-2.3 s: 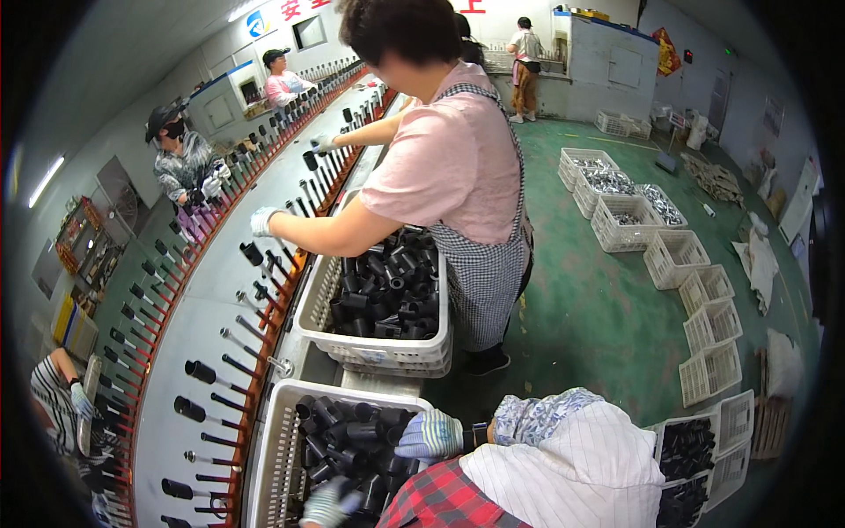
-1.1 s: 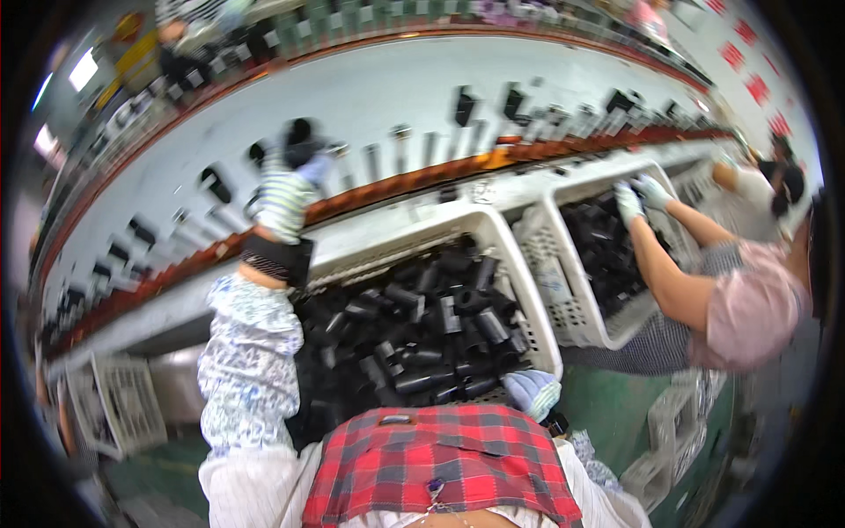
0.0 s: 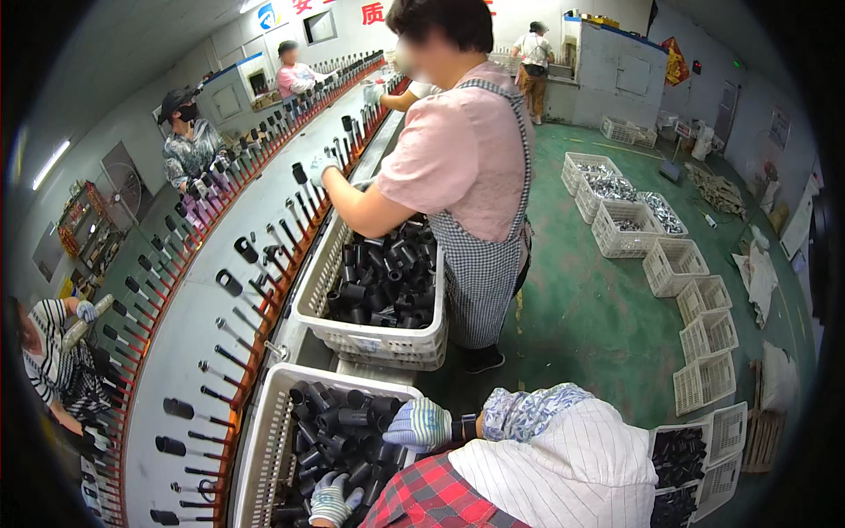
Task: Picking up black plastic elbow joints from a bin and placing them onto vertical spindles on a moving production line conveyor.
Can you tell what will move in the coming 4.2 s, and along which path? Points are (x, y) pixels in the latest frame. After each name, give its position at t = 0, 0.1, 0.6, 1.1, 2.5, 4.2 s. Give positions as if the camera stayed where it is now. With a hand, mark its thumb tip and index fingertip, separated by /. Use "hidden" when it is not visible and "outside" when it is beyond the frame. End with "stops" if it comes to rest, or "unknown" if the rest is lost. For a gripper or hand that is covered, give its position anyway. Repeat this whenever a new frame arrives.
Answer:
left hand: (361, 493)/(345, 475) (359, 491)/(345, 476) (363, 491)/(331, 469) (307, 489)/(289, 472) (289, 521)/(271, 505) outside
right hand: (403, 445)/(387, 440) (404, 446)/(388, 439) (406, 446)/(390, 439) (413, 450)/(396, 439) (413, 448)/(393, 438) (428, 451)/(408, 441)

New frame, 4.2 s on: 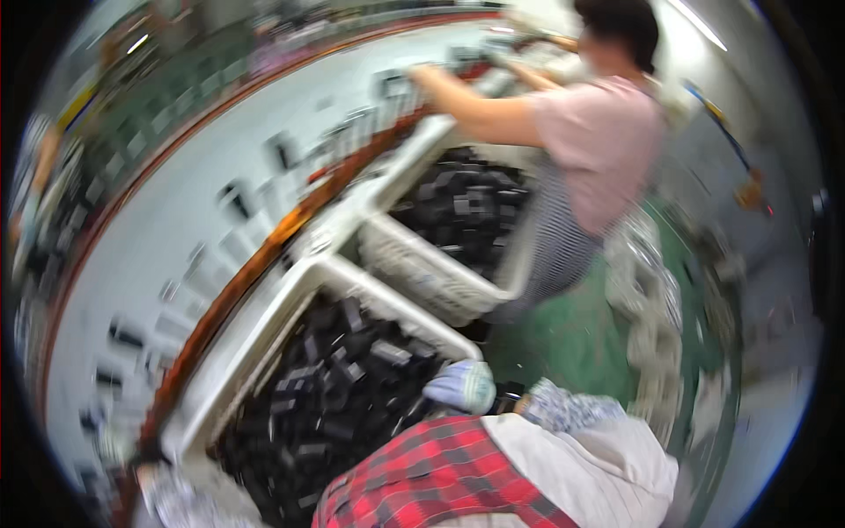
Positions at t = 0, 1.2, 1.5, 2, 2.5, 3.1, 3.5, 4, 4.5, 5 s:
black plastic elbow joint: hidden hidden (244, 439) (83, 441) hidden hidden hidden hidden hidden hidden
black plastic elbow joint: hidden hidden hidden hidden hidden hidden hidden (173, 439) (106, 390) hidden
left hand: (115, 400)/(101, 398) (299, 491)/(282, 460) (262, 450)/(242, 436) (77, 431)/(78, 432) unknown
right hand: (448, 410)/(434, 392) (438, 401)/(429, 386) (447, 394)/(438, 379) (466, 163)/(462, 160) (450, 344)/(434, 328) (448, 390)/(439, 372) (440, 386)/(430, 371) (440, 385)/(428, 372) (448, 396)/(436, 385) (432, 405)/(422, 384)

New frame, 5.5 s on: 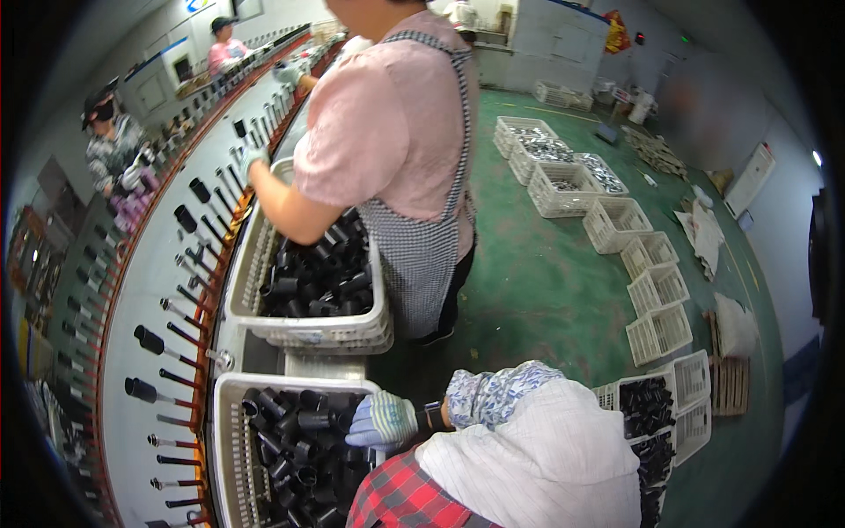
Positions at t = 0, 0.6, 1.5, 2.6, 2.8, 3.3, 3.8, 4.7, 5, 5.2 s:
white plastic crate of black joints: (301, 455) (301, 455) (301, 455) (316, 477) (323, 471) (323, 482) outside (379, 453) stops
right hand: (375, 455)/(351, 441) (386, 412)/(370, 408) (385, 426)/(369, 417) (351, 494)/(325, 496) (351, 493)/(322, 482) (366, 482)/(335, 490) outside outside outside outside

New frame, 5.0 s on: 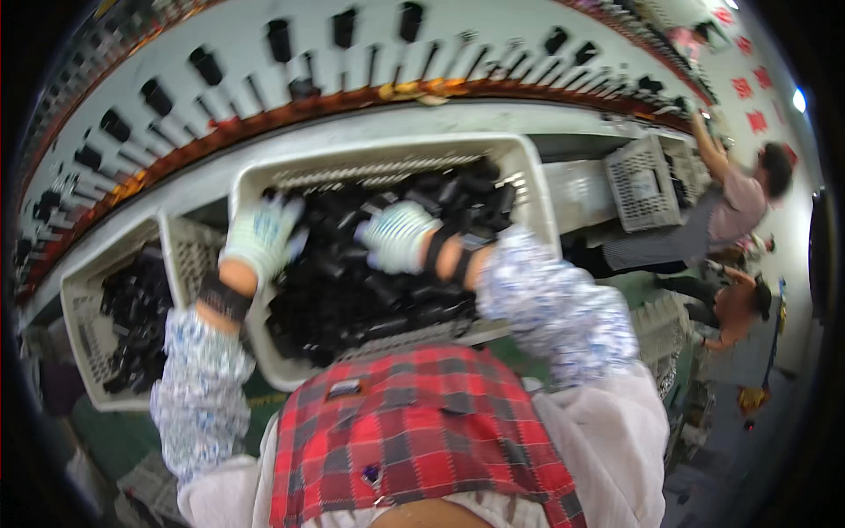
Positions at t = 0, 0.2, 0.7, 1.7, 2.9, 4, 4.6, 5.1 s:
black plastic elbow joint: hidden hidden (398, 46) (396, 28) hidden hidden hidden hidden
black plastic elbow joint: hidden hidden hidden hidden hidden (617, 78) (652, 102) (652, 102)
left hand: (301, 234)/(297, 204) (283, 287)/(290, 243) (405, 56)/(397, 33) (391, 33)/outside (536, 237)/(528, 214) (560, 58)/(559, 50) (585, 107)/(587, 86) (603, 194)/(595, 183)
right hand: (379, 256)/(378, 243) (367, 266)/(364, 258) (408, 252)/(395, 243) (431, 33)/(425, 27) (582, 242)/(569, 222) (583, 66)/(589, 59) (635, 206)/(627, 193) (631, 233)/(620, 222)

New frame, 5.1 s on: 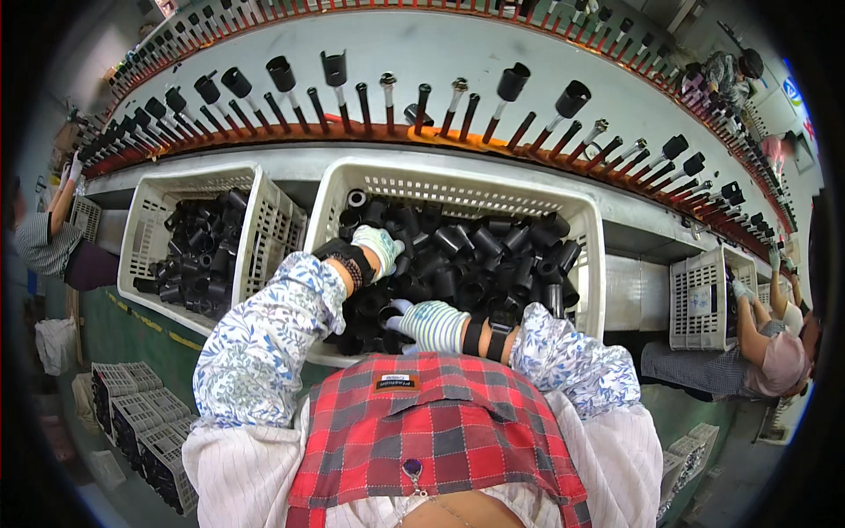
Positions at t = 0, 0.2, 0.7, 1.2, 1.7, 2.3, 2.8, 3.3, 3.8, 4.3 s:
black plastic elbow joint: hidden hidden (471, 263) (465, 76) (422, 55) (494, 67) hidden hidden hidden hidden
black plastic elbow joint: hidden hidden (504, 289) (601, 242) (637, 137) (640, 138) (640, 138) (640, 138) (640, 138) hidden
black plastic elbow joint: hidden hidden hidden hidden hidden hidden (588, 285) (657, 144) (651, 143) (557, 108)
left hand: (391, 271)/(393, 254) (396, 261)/(407, 251) (450, 279)/(452, 270) (440, 72)/(433, 63) (409, 41)/(390, 34) (577, 218)/(572, 190) (595, 303)/(591, 282) (680, 163)/(669, 148) (665, 159)/(660, 138) (540, 117)/(535, 102)
right hand: (409, 355)/(392, 326) (423, 350)/(412, 319) (490, 304)/(497, 293) (592, 239)/(594, 232) (631, 126)/(635, 131) (626, 178)/(631, 154) (664, 331)/(662, 314) (658, 315)/(651, 294) (662, 310)/(656, 296) (666, 299)/(663, 288)

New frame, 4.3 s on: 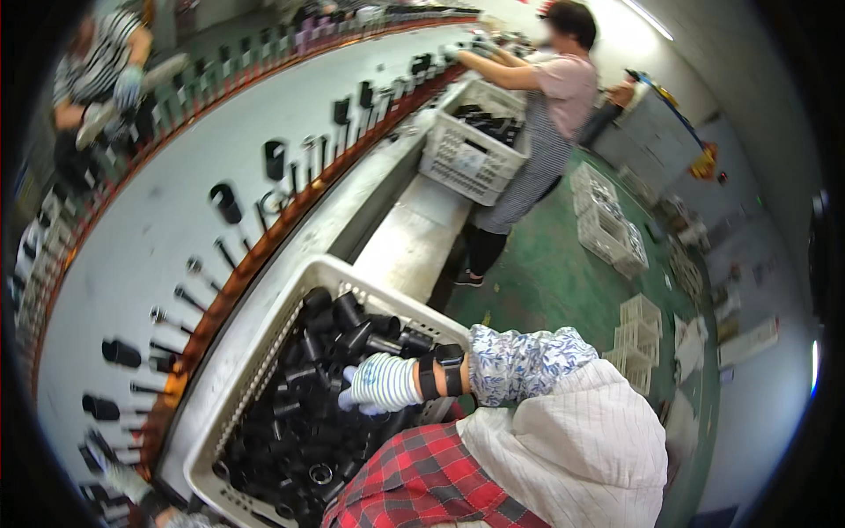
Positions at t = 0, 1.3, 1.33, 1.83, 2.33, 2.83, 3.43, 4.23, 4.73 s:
black plastic elbow joint: hidden (141, 393) (121, 390) (93, 416) hidden hidden hidden hidden hidden
black plastic elbow joint: hidden hidden hidden hidden hidden (213, 291) (136, 313) hidden hidden
black plastic elbow joint: hidden hidden hidden hidden hidden hidden hidden (306, 358) (165, 211)
left hand: (105, 457)/(94, 442) (166, 380)/(154, 371) (136, 371)/(125, 366) (97, 396)/(86, 406) (297, 405)/(282, 381) (238, 286)/(217, 279) (144, 300)/(124, 303) (321, 360)/(302, 355) (170, 201)/(160, 200)
right hand: (370, 414)/(350, 408) (383, 377)/(346, 364) (397, 362)/(365, 349) (455, 359)/(441, 345) (444, 355)/(428, 346) (450, 362)/(437, 351) (449, 366)/(437, 351) (440, 354)/(443, 349) (451, 355)/(443, 342)

